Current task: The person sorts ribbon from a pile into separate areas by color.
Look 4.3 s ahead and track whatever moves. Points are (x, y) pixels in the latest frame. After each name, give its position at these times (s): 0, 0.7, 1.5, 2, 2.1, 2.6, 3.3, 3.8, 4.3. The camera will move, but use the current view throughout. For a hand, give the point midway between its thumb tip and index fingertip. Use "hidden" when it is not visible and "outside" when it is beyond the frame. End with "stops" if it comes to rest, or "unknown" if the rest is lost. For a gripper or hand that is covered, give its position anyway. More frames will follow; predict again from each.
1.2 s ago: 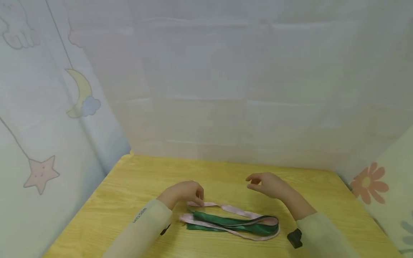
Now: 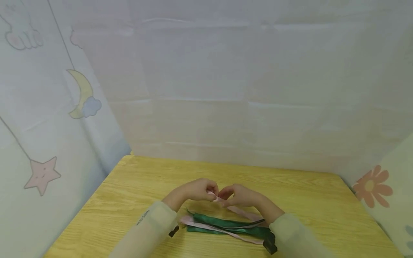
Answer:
pink satin ribbon: (253, 216) (260, 214) (256, 210) (265, 216) (266, 216) (260, 215) (252, 200) (247, 198) (244, 195)
left hand: (219, 200) (218, 197) (207, 199) (200, 198) (198, 198) (191, 198) (186, 191) (182, 191) (179, 187)
right hand: (223, 202) (236, 203) (265, 212) (282, 222) (286, 223) (304, 226) (305, 206) (296, 201) (298, 202)

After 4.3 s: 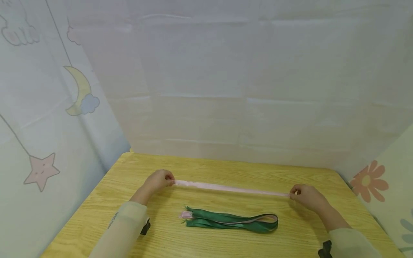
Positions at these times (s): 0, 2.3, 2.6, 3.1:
pink satin ribbon: (242, 191) (233, 177) (232, 177) (230, 174)
left hand: (178, 184) (156, 171) stops
right hand: (295, 198) (321, 186) (320, 186) (316, 178)

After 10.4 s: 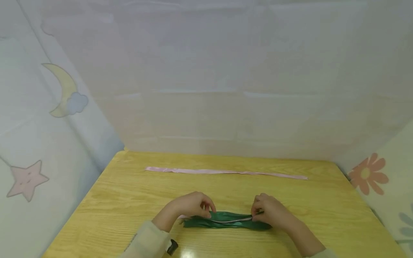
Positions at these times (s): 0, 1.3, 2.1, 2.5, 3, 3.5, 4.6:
pink satin ribbon: (245, 219) (243, 221) (239, 219) (238, 218) (236, 220) (235, 219) (240, 211)
left hand: (217, 217) (228, 226) (227, 223) (228, 223) (226, 220) (231, 213) (214, 209)
right hand: (258, 222) (254, 221) (249, 225) (250, 225) (248, 224) (241, 222) (256, 216)

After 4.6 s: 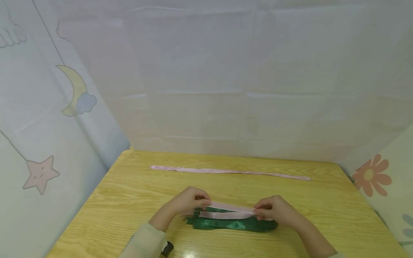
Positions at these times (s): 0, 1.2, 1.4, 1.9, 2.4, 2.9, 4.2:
pink satin ribbon: (242, 209) (242, 203) (241, 201) (234, 189) (232, 184) (231, 182) (235, 186)
left hand: (216, 206) (205, 193) (198, 186) (166, 170) (165, 176) (161, 176) (161, 182)
right hand: (257, 213) (261, 211) (260, 210) (264, 200) (275, 196) (289, 193) (319, 194)

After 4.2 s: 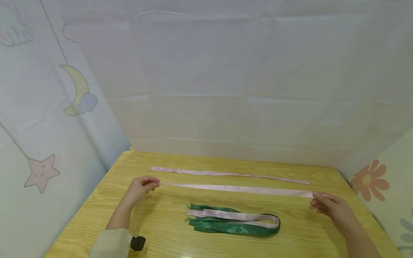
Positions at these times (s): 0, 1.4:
left hand: (162, 183) (152, 178)

